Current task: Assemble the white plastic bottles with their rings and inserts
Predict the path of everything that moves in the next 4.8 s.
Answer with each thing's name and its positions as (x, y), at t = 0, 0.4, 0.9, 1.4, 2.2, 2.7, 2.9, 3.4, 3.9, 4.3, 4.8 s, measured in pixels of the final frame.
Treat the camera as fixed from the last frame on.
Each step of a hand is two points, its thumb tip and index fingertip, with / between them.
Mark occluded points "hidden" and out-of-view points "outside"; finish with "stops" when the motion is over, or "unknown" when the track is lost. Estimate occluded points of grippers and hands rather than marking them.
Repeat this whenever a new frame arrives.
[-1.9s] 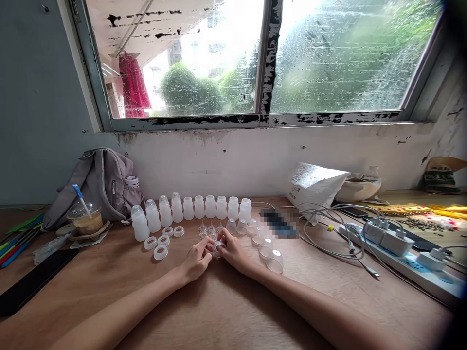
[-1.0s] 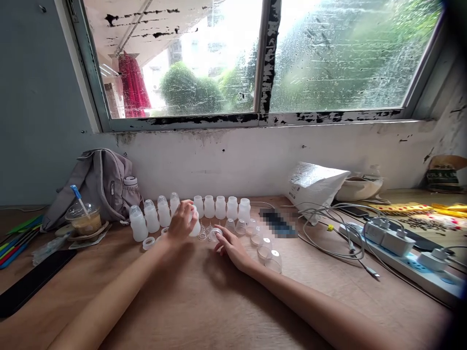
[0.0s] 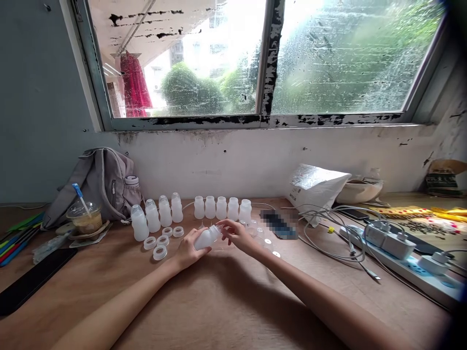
white plastic bottle: (204, 240) (205, 244) (206, 246) (206, 248) (208, 245) (205, 245) (205, 246) (206, 247) (206, 244) (212, 246) (213, 245)
clear bottle cap: (274, 260) (274, 260) (274, 260) (273, 262) (272, 265) (232, 230) (223, 236) (223, 238) (221, 233) (212, 225) (213, 223)
left hand: (209, 248)/(209, 228) (211, 254)/(213, 233) (212, 256)/(214, 233) (211, 257)/(214, 236) (211, 255)/(214, 234) (212, 256)/(213, 236) (211, 256)/(210, 240) (212, 258)/(210, 242) (213, 252)/(210, 237) (216, 252)/(214, 238) (217, 220)/(218, 215)
right hand: (221, 230)/(217, 226) (223, 232)/(227, 239) (225, 243)/(219, 232) (217, 242)/(227, 247) (265, 269)/(273, 257) (237, 226)/(234, 224) (230, 231)/(227, 229) (228, 232)/(226, 232) (222, 227)/(224, 229) (208, 219)/(208, 219) (226, 212)/(220, 220)

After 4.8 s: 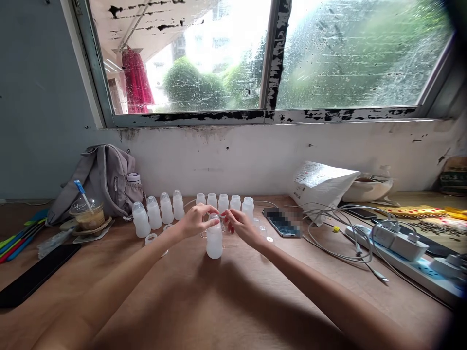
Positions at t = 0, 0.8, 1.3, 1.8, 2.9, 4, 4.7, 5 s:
white plastic bottle: (214, 244) (191, 206) stops
white screw ring: (214, 230) hidden hidden (189, 197) stops
white screw ring: (179, 229) (179, 229) (179, 229) (181, 229) (208, 250) (219, 238) (224, 236) (224, 236)
clear bottle cap: (214, 222) hidden hidden (189, 192) stops
clear silicone nipple: hidden (214, 233) (214, 233) (214, 233) (209, 247) (218, 239) stops
left hand: (218, 218)/(220, 213) (196, 190)/(191, 190) (194, 192)/(190, 191) (190, 210)/(187, 203) (210, 259)/(213, 244) (219, 230)/(220, 234) (217, 240)/(222, 233) (216, 243)/(223, 235)
right hand: (227, 211)/(222, 219) (220, 230)/(221, 240) (221, 230)/(221, 239) (219, 237)/(216, 231) (218, 244)/(212, 238) (223, 237)/(223, 235) (225, 233)/(228, 234) (226, 234)/(229, 233)

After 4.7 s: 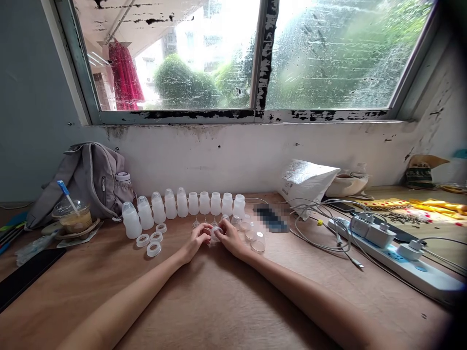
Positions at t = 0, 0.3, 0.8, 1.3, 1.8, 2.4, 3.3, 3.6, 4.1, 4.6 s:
white plastic bottle: (193, 203) (193, 203) (193, 203) (194, 204) (195, 229) (201, 235) (197, 236) stops
white screw ring: (216, 233) (216, 233) (218, 229) (221, 229) (212, 223) (209, 231) (207, 232) (207, 231) (207, 235) (207, 236)
clear silicone nipple: (213, 234) (213, 234) (213, 228) (218, 226) (215, 222) (214, 229) (213, 230) (213, 229) (213, 233) (213, 235)
left hand: (209, 237)/(214, 230) (209, 240)/(215, 232) (203, 217)/(205, 212) (197, 199)/(195, 199) (201, 230)/(204, 226) (204, 241)/(205, 224) (202, 243)/(203, 227) (202, 242)/(202, 227) (202, 245)/(203, 229) (203, 246)/(204, 230)
right hand: (217, 230)/(220, 231) (218, 231)/(221, 230) (219, 231)/(214, 227) (221, 228)/(214, 224) (219, 225)/(214, 215) (217, 228)/(212, 223) (216, 227)/(217, 229) (216, 227)/(216, 228) (215, 226)/(221, 239) (214, 227)/(222, 243)

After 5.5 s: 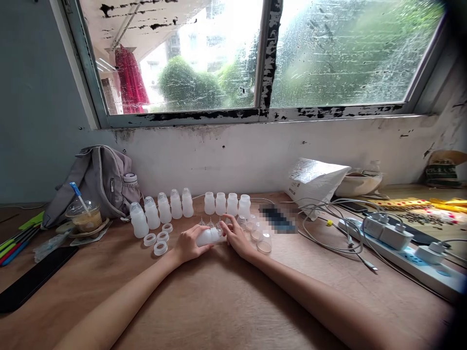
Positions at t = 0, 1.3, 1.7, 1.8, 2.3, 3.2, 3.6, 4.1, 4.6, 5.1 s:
white plastic bottle: (204, 237) (201, 232) (205, 240) (206, 242) (209, 250) (213, 231) (206, 233) (206, 231) (199, 202) (199, 205)
white screw ring: (215, 234) (212, 227) (216, 239) (218, 241) (221, 249) (220, 223) (206, 219) (206, 218) (198, 192) (198, 195)
clear bottle cap: hidden (218, 224) (224, 237) (226, 240) (229, 249) (224, 220) (205, 212) (206, 211) (197, 187) (197, 191)
left hand: (211, 246)/(211, 229) (209, 238)/(207, 226) (212, 250)/(213, 234) (213, 253)/(215, 236) (217, 260)/(219, 241) (213, 240)/(211, 220) (214, 241)/(205, 218) (209, 208)/(209, 204) (200, 186)/(198, 184) (199, 190)/(198, 188)
right hand: (222, 223)/(221, 219) (225, 222)/(223, 221) (228, 218)/(221, 231) (228, 218)/(220, 233) (225, 222)/(221, 240) (231, 216)/(225, 227) (227, 219)/(222, 229) stops

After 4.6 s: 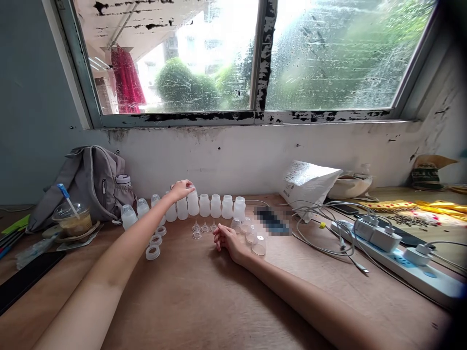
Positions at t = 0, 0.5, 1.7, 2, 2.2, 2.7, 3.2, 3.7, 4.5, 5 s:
white screw ring: (153, 252) (153, 252) (153, 249) (172, 246) (182, 241) (184, 242) (202, 248) (201, 249) (203, 244) (213, 240)
white screw ring: (161, 230) (161, 230) (161, 231) (171, 228) stops
clear silicone nipple: (196, 234) (196, 234) (196, 234) (197, 235) (197, 235) (201, 251) (202, 247) (201, 247) (203, 241) (211, 241)
left hand: (195, 188)/(193, 186) (194, 192)/(193, 190) (159, 251)/(161, 232) (178, 250)/(180, 232) (188, 247)/(190, 229) (183, 248)/(184, 247) (203, 255)/(204, 240) (204, 257)/(203, 244) (203, 239)/(204, 240) (208, 234)/(209, 236)
right hand: (219, 224)/(216, 234) (218, 224)/(215, 234) (201, 234)/(202, 234) (198, 235)/(199, 232) (198, 235)/(200, 233) (206, 250)/(203, 245) (211, 242)/(208, 240) (211, 243)/(207, 241) (215, 248)/(205, 239) (216, 236)/(218, 237)

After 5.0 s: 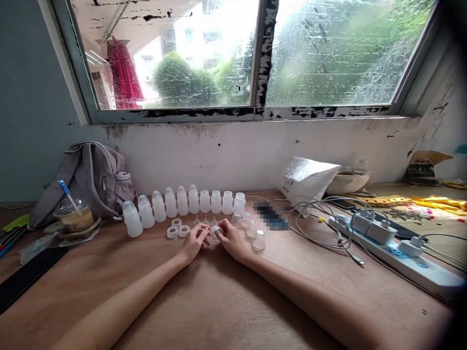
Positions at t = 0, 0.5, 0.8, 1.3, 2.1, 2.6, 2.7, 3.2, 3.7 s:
white plastic bottle: (205, 201) (205, 201) (205, 201) (206, 201) (206, 226) (205, 232) stops
white screw ring: (215, 234) (216, 236) (216, 236) (221, 230) (217, 222) (216, 227) stops
clear silicone nipple: (212, 235) (213, 237) (213, 237) (219, 229) (220, 221) stops
left hand: (209, 229)/(210, 230) (213, 235)/(212, 235) (213, 233)/(213, 236) (207, 199)/(206, 193) (211, 233)/(206, 214) (207, 239)/(207, 221) (207, 238)/(206, 221) (207, 238)/(206, 220) (204, 237)/(206, 220)
right hand: (217, 230)/(219, 231) (217, 234)/(220, 233) (218, 233)/(219, 230) (222, 228)/(215, 225) (223, 222)/(217, 214) (222, 222)/(221, 217) (222, 222)/(221, 219) (222, 221)/(222, 220) (221, 222)/(222, 223)

